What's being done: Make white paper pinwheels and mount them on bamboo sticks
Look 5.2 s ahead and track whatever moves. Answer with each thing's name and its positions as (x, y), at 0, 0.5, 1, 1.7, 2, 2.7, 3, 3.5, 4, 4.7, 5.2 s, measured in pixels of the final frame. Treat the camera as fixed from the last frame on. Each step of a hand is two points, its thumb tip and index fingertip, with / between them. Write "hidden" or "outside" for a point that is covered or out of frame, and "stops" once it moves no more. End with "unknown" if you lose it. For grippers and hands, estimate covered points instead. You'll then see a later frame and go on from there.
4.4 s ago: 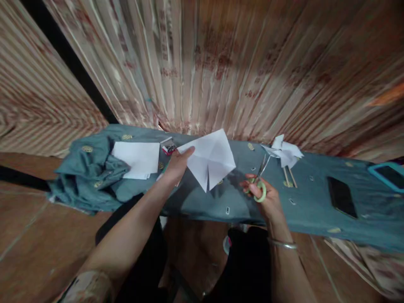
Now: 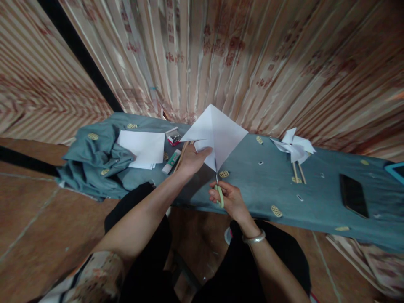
white paper square with diagonal cuts: (213, 137) (218, 142) (218, 143) (221, 146) (223, 148) (223, 149) (223, 149) (222, 150) (213, 138) (231, 174) (250, 152)
green-handled scissors: (218, 183) (220, 183) (220, 182) (221, 182) (222, 182) (223, 182) (222, 183) (223, 182) (220, 189) (259, 169) (274, 172)
left hand: (211, 148)/(209, 150) (214, 154)/(212, 151) (215, 154)/(213, 150) (217, 156)/(214, 150) (218, 158)/(216, 154) (218, 160)/(216, 156) (217, 160)/(215, 157) (218, 160)/(216, 156) (211, 148)/(208, 145) (219, 178)/(219, 180) (226, 171)/(221, 159)
right hand: (208, 191)/(209, 188) (210, 189)/(210, 187) (209, 189)/(211, 186) (211, 187)/(212, 185) (212, 186)/(212, 185) (212, 185)/(212, 186) (212, 185)/(212, 185) (211, 184)/(212, 185) (213, 196)/(212, 195) (246, 176)/(248, 169) (262, 167)/(267, 167)

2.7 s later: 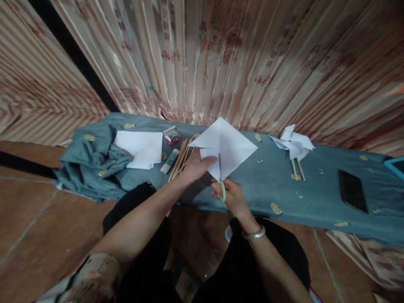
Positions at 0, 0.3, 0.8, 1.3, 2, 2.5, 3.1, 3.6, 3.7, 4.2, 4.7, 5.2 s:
white paper square with diagonal cuts: (221, 147) (221, 148) (220, 149) (210, 137) (230, 172) (248, 149) (220, 152) (192, 128) (188, 128) (188, 128) (197, 134) (197, 135)
green-handled scissors: (221, 181) (221, 181) (221, 180) (218, 188) (257, 166) (273, 169) (246, 172) (216, 166) (213, 167) (205, 172) stops
left hand: (216, 159)/(214, 155) (215, 159)/(213, 156) (216, 159)/(214, 154) (209, 146)/(206, 143) (217, 177)/(218, 179) (224, 170)/(219, 158) (227, 168)/(220, 155) (202, 139)/(195, 130) (199, 141)/(193, 131) (197, 141)/(191, 132) (201, 148)/(197, 146) (201, 149)/(197, 146)
right hand: (210, 184)/(211, 184) (211, 184)/(210, 184) (210, 183)/(210, 184) (211, 194)/(211, 194) (244, 174)/(247, 167) (261, 164)/(266, 164) (231, 172)/(236, 171) (214, 164)/(205, 167) (210, 166)/(202, 170) (200, 172)/(194, 174) (200, 177)/(196, 178) (201, 175)/(198, 178)

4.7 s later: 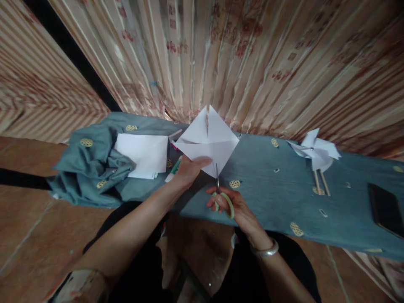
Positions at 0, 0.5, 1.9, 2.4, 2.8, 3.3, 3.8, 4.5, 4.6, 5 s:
white paper square with diagonal cuts: (209, 142) (209, 143) (209, 144) (208, 144) (209, 145) (211, 148) (214, 150) stops
left hand: (213, 160)/(208, 155) (213, 160)/(209, 155) (213, 161)/(208, 156) (211, 161)/(207, 155) (213, 163)/(209, 158) (215, 165)/(211, 159) (218, 169)/(213, 162) stops

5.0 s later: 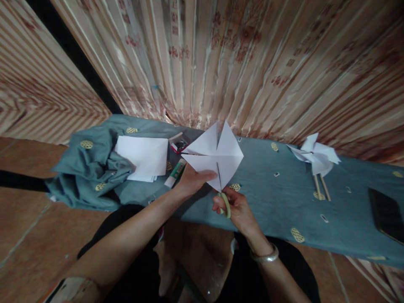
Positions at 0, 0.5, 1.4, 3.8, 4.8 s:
white paper square with diagonal cuts: (216, 156) (218, 158) (210, 152) (208, 152) (218, 162)
green-handled scissors: (222, 193) (223, 193) (223, 205) (240, 200) (235, 205)
left hand: (218, 175)/(213, 167) (220, 178)/(216, 170) (213, 167)/(208, 159) (213, 166)/(210, 163) (221, 175)/(217, 172)
right hand: (213, 198)/(214, 197) (213, 196)/(215, 198) (218, 212)/(212, 204) (238, 203)/(227, 201) (231, 212)/(222, 209)

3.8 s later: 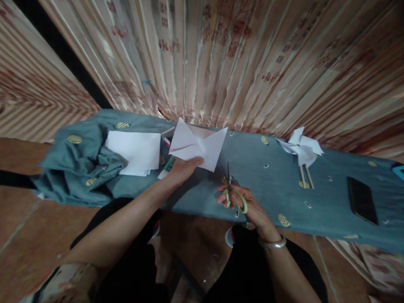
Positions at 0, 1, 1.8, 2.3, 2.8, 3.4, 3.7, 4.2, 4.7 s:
white paper square with diagonal cuts: (199, 146) (209, 154) (209, 153) (209, 153) (211, 155) (210, 154) (210, 154) (214, 158) (214, 157)
left hand: (205, 158)/(202, 156) (212, 167)/(209, 164) (211, 167)/(209, 166) (211, 168)/(208, 169) (213, 170)/(211, 170) (212, 169)/(210, 168) (211, 168)/(208, 164) (213, 173)/(208, 173) (214, 174)/(208, 176)
right hand: (228, 192)/(218, 191) (221, 200)/(214, 199) (218, 202)/(214, 200) (216, 202)/(214, 200) (217, 200)/(214, 199) (215, 201)/(215, 199) (215, 201)/(214, 198) (216, 198)/(214, 197) (217, 198)/(215, 195)

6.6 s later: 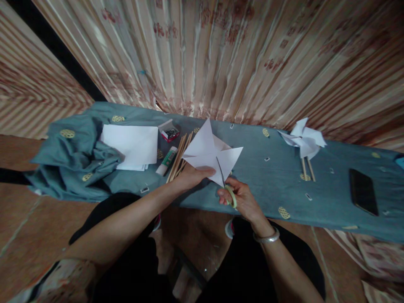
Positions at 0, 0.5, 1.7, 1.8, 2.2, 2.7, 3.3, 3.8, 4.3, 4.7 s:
white paper square with diagonal cuts: (214, 153) (214, 152) (226, 173) (224, 174) (221, 174) stops
green-handled scissors: (226, 185) (228, 189) (266, 179) (268, 179) (267, 177) (266, 171) stops
green and white glue stick: (167, 162) (167, 162) (167, 162) (167, 162) (167, 162) (167, 162) (167, 162) (168, 161) (191, 162) (221, 162)
left hand: (215, 172)/(214, 166) (215, 170)/(211, 165) (222, 181)/(218, 171) (215, 176)/(210, 157) (210, 184)/(217, 179) (210, 185)/(214, 181) (210, 185)/(214, 175) (172, 161)/(170, 152) (195, 156)/(197, 154) (215, 171)/(213, 172)
right hand: (216, 191)/(218, 189) (218, 198)/(218, 184) (261, 182)/(268, 177) (261, 182)/(267, 179) (261, 175)/(264, 172) (232, 170)/(236, 160) (244, 166)/(246, 157) (241, 162)/(241, 155) (220, 162)/(215, 160) (226, 157)/(221, 157)

